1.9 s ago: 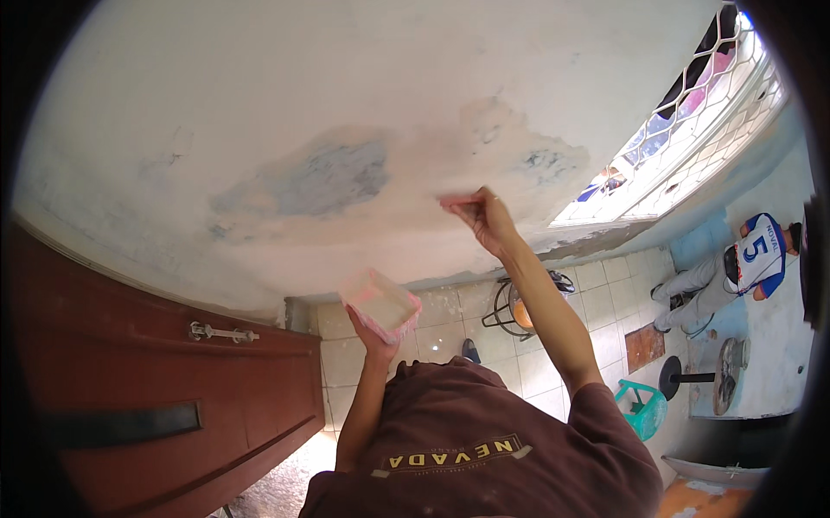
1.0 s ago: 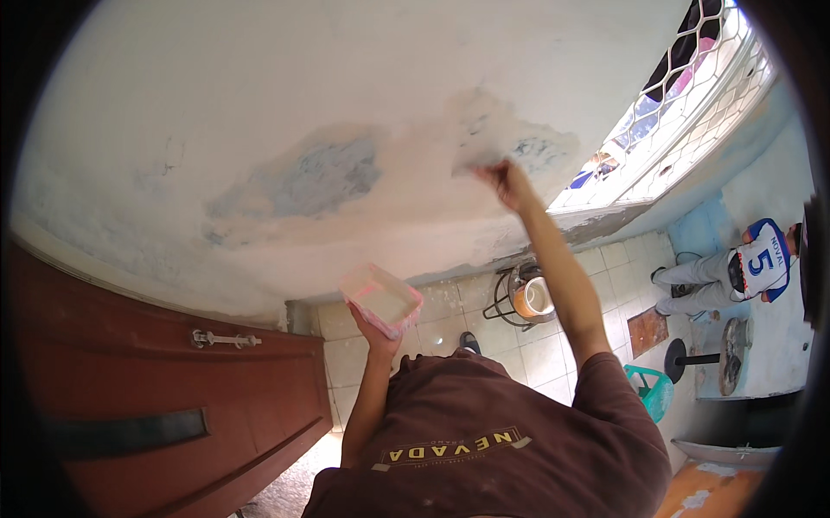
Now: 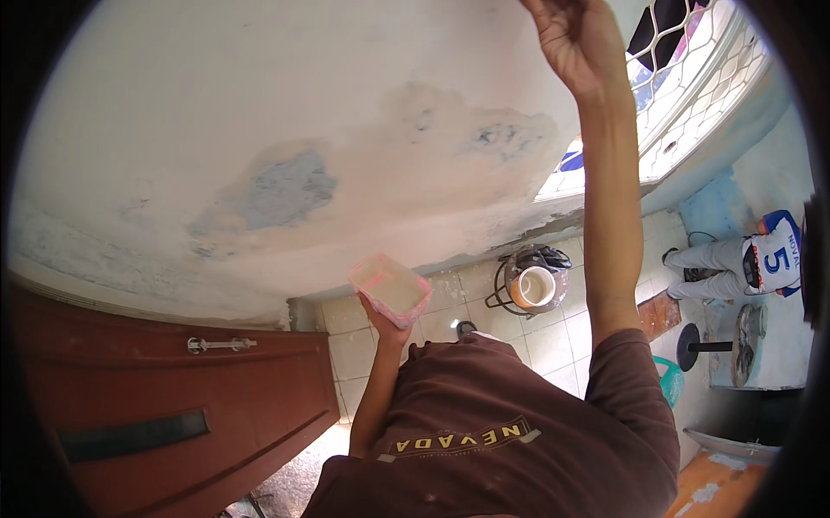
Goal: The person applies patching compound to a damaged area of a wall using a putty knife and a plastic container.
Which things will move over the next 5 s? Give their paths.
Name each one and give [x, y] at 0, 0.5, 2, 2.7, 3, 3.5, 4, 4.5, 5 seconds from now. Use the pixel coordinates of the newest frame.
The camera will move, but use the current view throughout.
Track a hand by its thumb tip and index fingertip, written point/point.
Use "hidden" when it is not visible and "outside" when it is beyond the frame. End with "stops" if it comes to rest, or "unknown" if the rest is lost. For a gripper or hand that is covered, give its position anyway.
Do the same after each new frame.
pink plastic container: [392, 289] [424, 298] [452, 297] [458, 278] stops
red putty knife: [481, 191] [493, 215] [486, 273] [471, 258] [467, 260] [460, 248] [456, 253] [464, 245] [463, 257]
left hand: [359, 292]/[382, 271] [395, 305]/[413, 282] [415, 307]/[435, 279] [430, 286]/[444, 260] [424, 284]/[439, 256] [431, 274]/[443, 251] [427, 274]/[441, 250] [432, 274]/[450, 248] [432, 276]/[451, 250]
right hand: outside [506, 205]/[494, 210] [493, 273]/[493, 266] [479, 267]/[474, 261] [472, 262]/[472, 258] [467, 252]/[468, 247] [464, 258]/[462, 252] [471, 250]/[477, 252] [471, 260]/[479, 261]

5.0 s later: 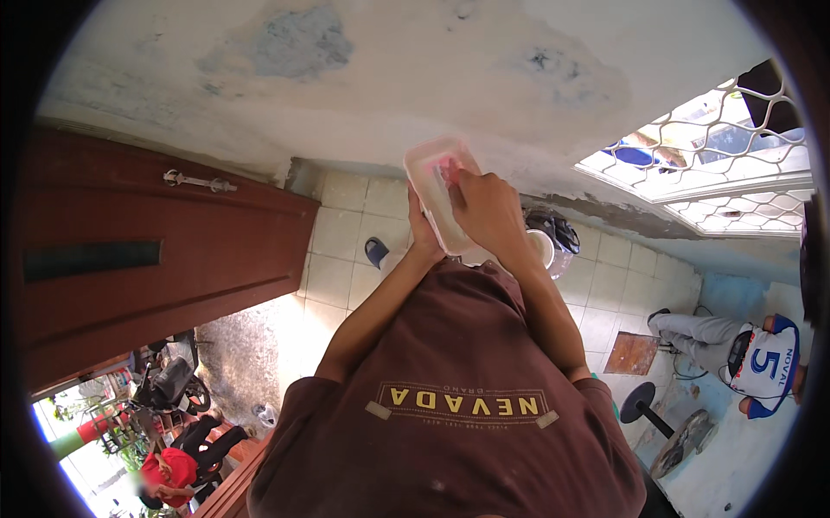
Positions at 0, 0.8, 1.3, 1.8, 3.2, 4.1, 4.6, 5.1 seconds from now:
pink plastic container: [438, 196] [434, 201] [442, 199] [437, 197] [442, 203] [429, 208] [417, 202] [385, 203]
red putty knife: [449, 174] [448, 176] [454, 176] [445, 179] [475, 188] [444, 185] [451, 185] [382, 183]
left hand: [412, 181]/[447, 163] [412, 185]/[443, 169] [412, 183]/[448, 166] [409, 184]/[440, 164] [405, 188]/[441, 174] [401, 192]/[436, 174] [382, 199]/[423, 184] [357, 195]/[394, 180]
right hand: [456, 180]/[467, 187] [448, 198]/[458, 199] [450, 188]/[460, 189] [444, 188]/[456, 188] [481, 185]/[486, 187] [451, 194]/[457, 191] [456, 182]/[469, 193] [384, 187]/[397, 191]

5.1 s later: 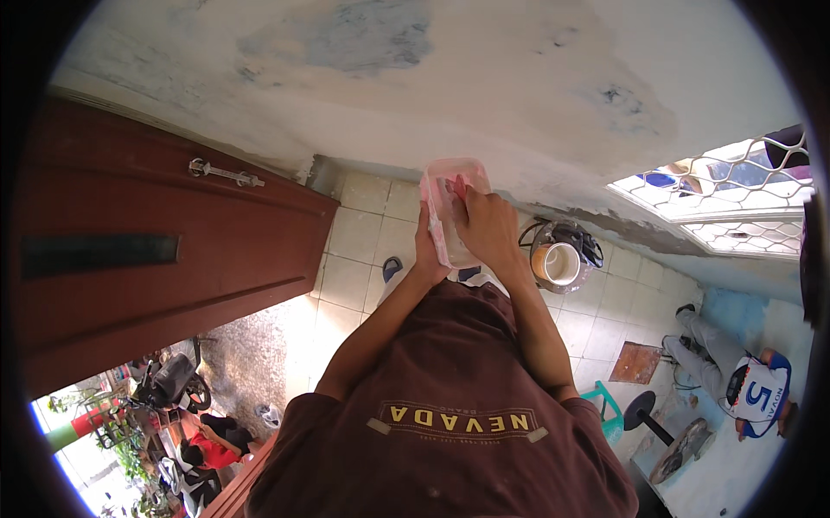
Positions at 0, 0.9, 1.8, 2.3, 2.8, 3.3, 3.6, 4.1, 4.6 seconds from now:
pink plastic container: [449, 214] [371, 201] [354, 209] [349, 209] [345, 208] [345, 208] [344, 207] [352, 192] [382, 191]
red putty knife: [458, 194] [386, 185] [349, 202] [349, 195] [349, 196] [342, 209] [363, 217] [376, 184] [505, 16]
left hand: [422, 203]/[458, 190] [338, 191]/[378, 182] [324, 198]/[362, 190] [320, 198]/[359, 190] [316, 199]/[353, 188] [313, 200]/[350, 190] [310, 197]/[350, 188] [317, 186]/[354, 176] [345, 180]/[383, 173]
right hand: [461, 199]/[471, 203] [386, 185]/[397, 200] [351, 206]/[365, 212] [348, 201]/[364, 213] [348, 200]/[363, 211] [340, 199]/[357, 216] [376, 200]/[367, 202] [399, 186]/[391, 180] [540, 11]/[511, 3]

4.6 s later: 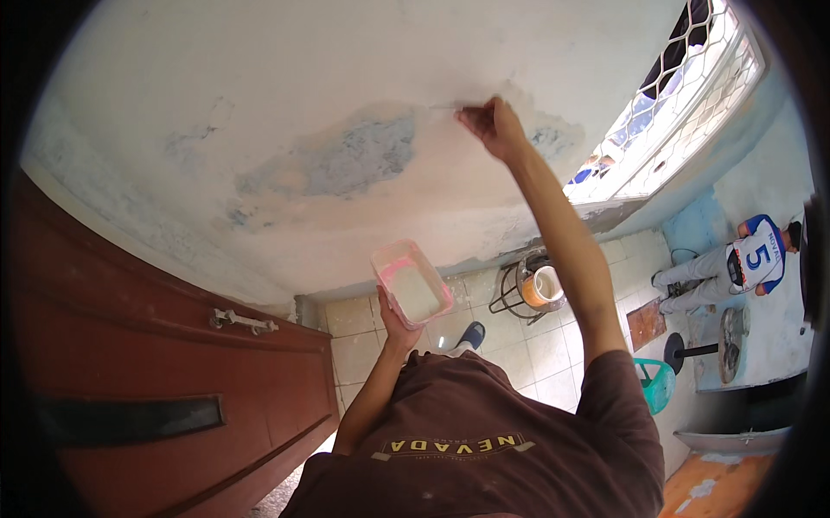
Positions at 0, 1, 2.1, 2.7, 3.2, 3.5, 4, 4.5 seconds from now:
pink plastic container: [412, 284] [379, 301] [376, 302] [382, 298] [382, 299] [380, 304] [379, 305] [412, 288]
red putty knife: [467, 115] [441, 41] [448, 64] [455, 79] [450, 144] [460, 22] [443, 90] [431, 292]
left hand: [379, 286]/[405, 270] [349, 308]/[371, 289] [345, 306]/[367, 287] [351, 303]/[372, 283] [350, 305]/[372, 286] [351, 309]/[373, 291] [347, 308]/[370, 289] [383, 282]/[417, 273]
right hand: [488, 104]/[468, 104] [477, 34]/[457, 39] [476, 61]/[452, 58] [481, 77]/[457, 72] [460, 133]/[443, 132] [491, 30]/[460, 24] [472, 85]/[448, 82] [435, 283]/[443, 284]

